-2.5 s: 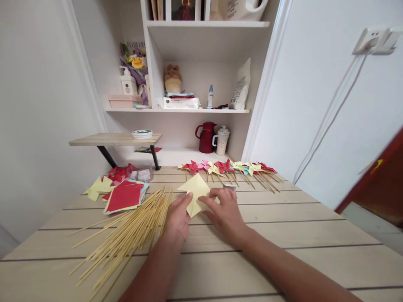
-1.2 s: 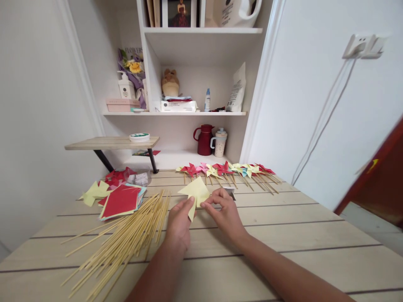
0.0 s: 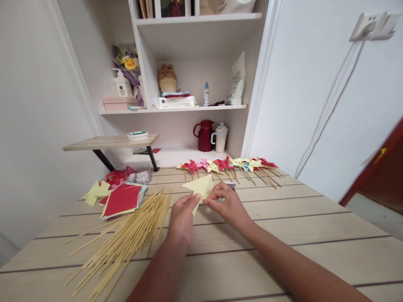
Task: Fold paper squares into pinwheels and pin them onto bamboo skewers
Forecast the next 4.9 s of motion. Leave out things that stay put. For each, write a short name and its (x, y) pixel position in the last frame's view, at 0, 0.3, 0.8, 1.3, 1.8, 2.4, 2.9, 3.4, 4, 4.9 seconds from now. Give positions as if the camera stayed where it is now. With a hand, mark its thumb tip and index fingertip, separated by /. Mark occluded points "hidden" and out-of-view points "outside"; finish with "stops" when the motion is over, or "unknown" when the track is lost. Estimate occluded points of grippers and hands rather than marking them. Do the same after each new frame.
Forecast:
yellow paper pinwheel: (200, 190) (200, 190) (200, 190) (199, 189) (190, 189) (194, 190) (198, 189) (200, 186) (201, 195) (216, 190)
left hand: (202, 194)/(200, 195) (203, 194)/(199, 195) (203, 195)/(198, 194) (199, 193)/(196, 190) (188, 191)/(187, 185) (196, 194)/(194, 192) (197, 194)/(194, 190) (202, 193)/(197, 190) (200, 194)/(199, 192) (186, 185)/(191, 183)
right hand: (204, 199)/(208, 204) (204, 201)/(210, 206) (203, 201)/(210, 207) (209, 191)/(211, 185) (209, 199)/(199, 196) (200, 202)/(200, 206) (203, 197)/(207, 203) (204, 196)/(209, 202) (211, 190)/(214, 173) (217, 191)/(213, 189)

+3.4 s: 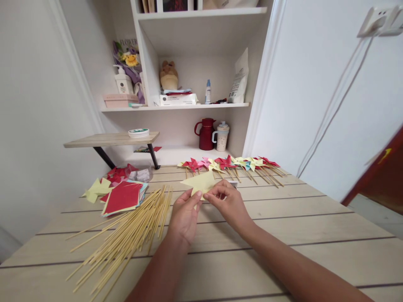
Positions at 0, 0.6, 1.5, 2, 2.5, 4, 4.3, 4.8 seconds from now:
yellow paper pinwheel: (201, 185) (203, 193) (218, 188) (217, 193) (216, 195) (210, 195) (209, 196) (206, 196)
left hand: (203, 192)/(198, 188) (201, 192)/(200, 190) (187, 183)/(192, 181) (211, 196)/(212, 195) (215, 198)/(215, 199) (211, 193)/(208, 192) (210, 194)/(206, 197) (206, 194)/(202, 197)
right hand: (205, 194)/(210, 201) (212, 189)/(215, 172) (218, 189)/(214, 187) (217, 194)/(214, 192) (217, 197)/(215, 195) (209, 195)/(208, 197) stops

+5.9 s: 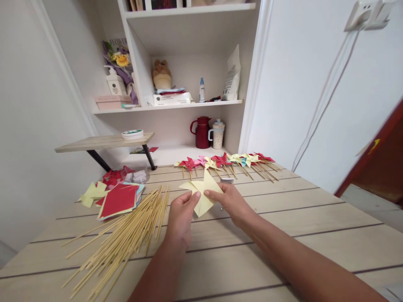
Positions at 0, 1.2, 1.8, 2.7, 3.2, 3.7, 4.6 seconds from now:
yellow paper pinwheel: (203, 192) (204, 193) (201, 195) (204, 193) (192, 191) (189, 189) (197, 190)
left hand: (203, 192)/(202, 191) (202, 194)/(201, 194) (201, 192)/(198, 194) (203, 193)/(201, 192) (191, 188)/(190, 189) (188, 187)/(188, 187) (196, 189)/(195, 190)
right hand: (204, 192)/(205, 195) (204, 190)/(204, 193) (203, 193)/(203, 194) (205, 192)/(207, 195) (207, 192)/(206, 178) (198, 203)/(194, 207) (202, 193)/(205, 200)

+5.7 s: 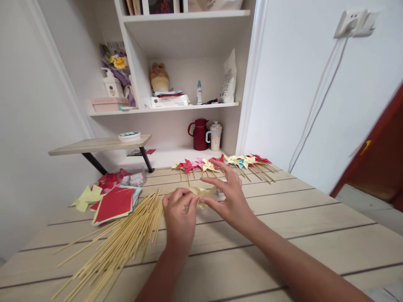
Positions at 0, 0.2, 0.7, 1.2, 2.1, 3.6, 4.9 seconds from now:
yellow paper pinwheel: (201, 195) (199, 196) (202, 190) (203, 190) (201, 195) (185, 191) (195, 191)
left hand: (195, 195)/(199, 202) (197, 195)/(200, 202) (191, 188)/(178, 176) (202, 193)/(202, 194) (202, 195)/(199, 197) (182, 192)/(183, 189) (194, 192)/(192, 192)
right hand: (202, 196)/(201, 181) (203, 195)/(203, 194) (205, 190)/(211, 196) (205, 190)/(209, 195) (202, 195)/(207, 200) (203, 200)/(191, 195) (201, 195)/(203, 200)

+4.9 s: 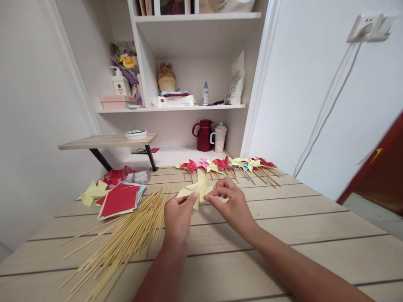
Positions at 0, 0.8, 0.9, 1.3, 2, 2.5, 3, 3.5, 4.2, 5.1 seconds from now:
left hand: (200, 192)/(198, 192) (202, 193)/(200, 193) (202, 193)/(200, 193) (201, 193)/(198, 195) (206, 194)/(203, 195) (205, 193)/(202, 193) (202, 192)/(200, 192) (207, 195)/(204, 192) (201, 198)/(202, 192) (197, 197)/(191, 196)
right hand: (206, 195)/(209, 200) (206, 195)/(208, 201) (206, 195)/(209, 200) (215, 184)/(211, 174) (206, 197)/(214, 202) (207, 192)/(213, 200) (204, 197)/(204, 193) (208, 195)/(212, 198) (210, 197)/(209, 200) (219, 184)/(216, 176)

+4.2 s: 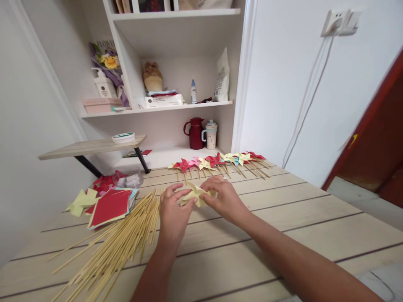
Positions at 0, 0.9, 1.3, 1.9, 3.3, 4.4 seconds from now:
yellow paper pinwheel: (195, 195) (188, 196) stops
left hand: (193, 198)/(193, 191) (189, 197)/(183, 196) (189, 196)/(182, 196) (189, 195)/(182, 195) (188, 196)/(182, 195) (191, 197)/(187, 196)
right hand: (201, 195)/(200, 198) (209, 182)/(205, 174) (215, 185)/(217, 188) (218, 208)/(217, 209) (216, 207)/(216, 212) (219, 220)/(221, 221)

